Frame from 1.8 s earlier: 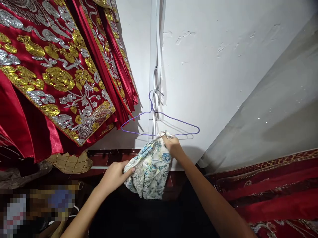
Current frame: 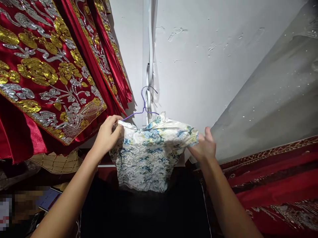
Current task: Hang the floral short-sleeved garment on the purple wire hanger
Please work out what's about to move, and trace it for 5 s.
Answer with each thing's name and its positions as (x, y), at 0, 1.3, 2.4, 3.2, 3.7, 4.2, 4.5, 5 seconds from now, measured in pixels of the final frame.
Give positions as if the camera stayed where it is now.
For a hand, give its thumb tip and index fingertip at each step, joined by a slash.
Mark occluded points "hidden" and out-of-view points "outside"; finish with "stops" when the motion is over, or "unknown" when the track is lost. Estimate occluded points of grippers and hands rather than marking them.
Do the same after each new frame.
floral short-sleeved garment: (148, 152) (145, 147) (138, 146) (144, 145) (145, 147) (156, 152) (168, 154) (164, 179)
purple wire hanger: (147, 116) (166, 113) (147, 120) stops
left hand: (122, 123)/(124, 121) (109, 141)/(121, 138) (136, 157)/(138, 159) (150, 170)/(149, 174) (136, 124)/(137, 124) (130, 154)/(136, 156) (154, 162)/(156, 167) (147, 175)/(141, 181)
right hand: (202, 121)/(183, 121) (174, 137)/(186, 117) (143, 165)/(145, 172) (154, 121)/(153, 129) (150, 137)/(151, 146) (147, 178)/(150, 191) (166, 158)/(158, 162) (176, 159)/(176, 157)

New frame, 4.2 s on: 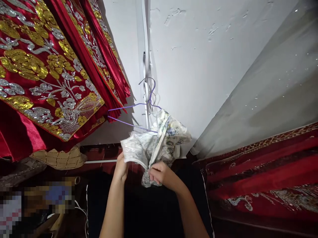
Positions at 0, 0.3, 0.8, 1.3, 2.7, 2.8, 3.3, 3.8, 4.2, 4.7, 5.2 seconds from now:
floral short-sleeved garment: (157, 145) (169, 147) (165, 170) (137, 164) (155, 145) (156, 144) (165, 138) (131, 178) (137, 164) (148, 145) (148, 142)
purple wire hanger: (144, 112) (144, 112) (144, 112) (144, 112) (154, 109) (152, 109) (173, 92) (125, 163) (121, 130) (139, 107) (142, 112)
left hand: (131, 148)/(136, 150) (154, 155)/(156, 159) (148, 168)/(143, 173) (113, 158)/(113, 164) (113, 120)/(119, 123) (112, 119)/(118, 122) (127, 121)/(131, 113) (126, 175)/(128, 183) (109, 138)/(102, 129) unknown
right hand: (149, 171)/(151, 182) (166, 151)/(159, 154) (176, 151)/(176, 149) (164, 133)/(165, 136) unknown

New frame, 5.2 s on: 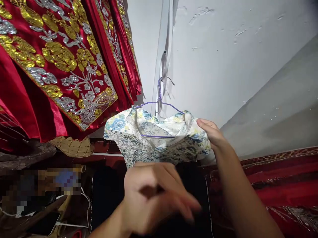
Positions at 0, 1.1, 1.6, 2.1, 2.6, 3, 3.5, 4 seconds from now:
floral short-sleeved garment: (157, 140) (151, 136) (156, 136) (155, 142) (149, 137) (168, 145) (163, 171) (168, 158)
left hand: (178, 196)/(172, 205) (148, 156)/(151, 157) (155, 160)/(156, 162) (151, 134)/(149, 123) (107, 124)/(110, 124) (147, 151)/(146, 156) (167, 163)/(171, 161) (146, 174)/(147, 178)
right hand: (196, 121)/(193, 122) (154, 156)/(151, 162) (159, 143)/(158, 151) (162, 123)/(159, 130) (154, 146)/(154, 155) (151, 169)/(152, 177) (163, 157)/(153, 155) (174, 144)/(173, 134)

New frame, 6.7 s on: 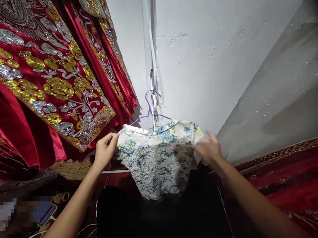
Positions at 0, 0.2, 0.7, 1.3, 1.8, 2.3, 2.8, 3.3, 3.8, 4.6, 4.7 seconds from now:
floral short-sleeved garment: (157, 155) (159, 149) (148, 196) (152, 154) (152, 155) (144, 160) (146, 159) (153, 148) (159, 150) (153, 149) (150, 148)
purple wire hanger: (151, 119) (148, 114) (131, 163) (165, 120) (155, 123) stops
left hand: (118, 135)/(119, 139) (118, 129)/(120, 131) (132, 135)/(143, 139) (119, 152)/(135, 156) (142, 171)/(140, 165) (146, 182)/(150, 177) (143, 182)/(147, 177) (143, 179)/(138, 172) (160, 178)/(160, 183) (136, 135)/(138, 135) (116, 137)/(120, 137)
right hand: (205, 126)/(191, 126) (204, 115)/(196, 114) (164, 169)/(157, 146) (182, 145)/(186, 130) (175, 159)/(176, 152) (157, 163)/(157, 171) (154, 166)/(154, 173) (153, 173)/(155, 182) (164, 146)/(163, 153) (164, 150)/(163, 158) (163, 158)/(164, 167)

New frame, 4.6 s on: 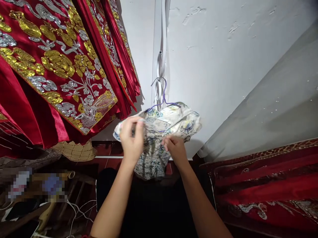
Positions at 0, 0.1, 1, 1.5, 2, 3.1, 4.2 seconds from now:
floral short-sleeved garment: (155, 138) (151, 136) (168, 145) (184, 151) (164, 184) (155, 156) (154, 154)
purple wire hanger: (163, 105) (163, 105) (163, 105) (163, 105) (163, 105) (170, 113) (171, 118)
left hand: (139, 122)/(142, 121) (118, 122)/(122, 123) (140, 147)/(142, 151) (171, 166)/(176, 171) (158, 169)/(167, 166) (128, 137)/(123, 141) (137, 121)/(141, 113)
right hand: (165, 139)/(164, 147) (164, 147)/(163, 155) (164, 160)/(165, 166) (179, 151)/(165, 155) (160, 200)/(159, 193) (181, 138)/(184, 141) (174, 144)/(178, 148)

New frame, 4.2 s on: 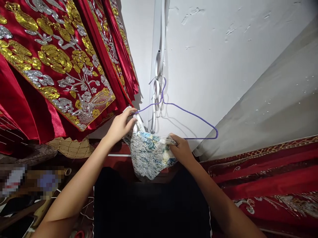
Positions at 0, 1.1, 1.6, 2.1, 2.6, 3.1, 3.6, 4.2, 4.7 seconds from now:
floral short-sleeved garment: (150, 152) (178, 145) (171, 139) (166, 169) (145, 161) (155, 134) stops
purple wire hanger: (168, 118) (163, 107) (166, 101) (147, 138) (135, 136) (159, 101) (157, 108) stops
left hand: (135, 120)/(138, 112) (135, 114)/(138, 110) (132, 108)/(131, 108) (155, 137)/(156, 131) (128, 135)/(129, 135) (149, 145)/(148, 132) (155, 152)/(151, 158) (157, 160)/(159, 161) (158, 161)/(162, 157)

